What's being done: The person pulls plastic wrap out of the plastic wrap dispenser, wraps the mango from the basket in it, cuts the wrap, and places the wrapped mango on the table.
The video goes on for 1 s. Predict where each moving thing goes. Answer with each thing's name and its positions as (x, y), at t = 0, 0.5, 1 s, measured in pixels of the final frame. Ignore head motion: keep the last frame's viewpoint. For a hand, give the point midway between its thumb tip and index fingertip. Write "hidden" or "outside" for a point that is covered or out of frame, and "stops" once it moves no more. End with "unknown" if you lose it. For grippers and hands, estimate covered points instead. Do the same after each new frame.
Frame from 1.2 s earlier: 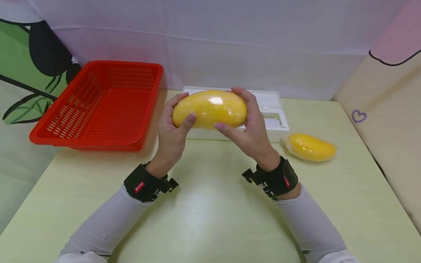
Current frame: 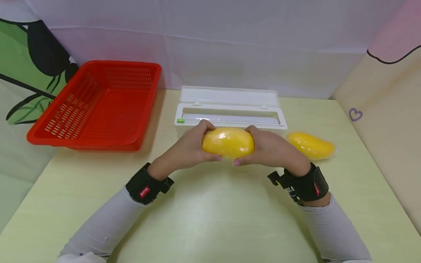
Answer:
plastic-wrapped yellow mango: (228, 142) (227, 160) hidden
left hand: (213, 145) (214, 161) unknown
right hand: (231, 149) (229, 165) unknown

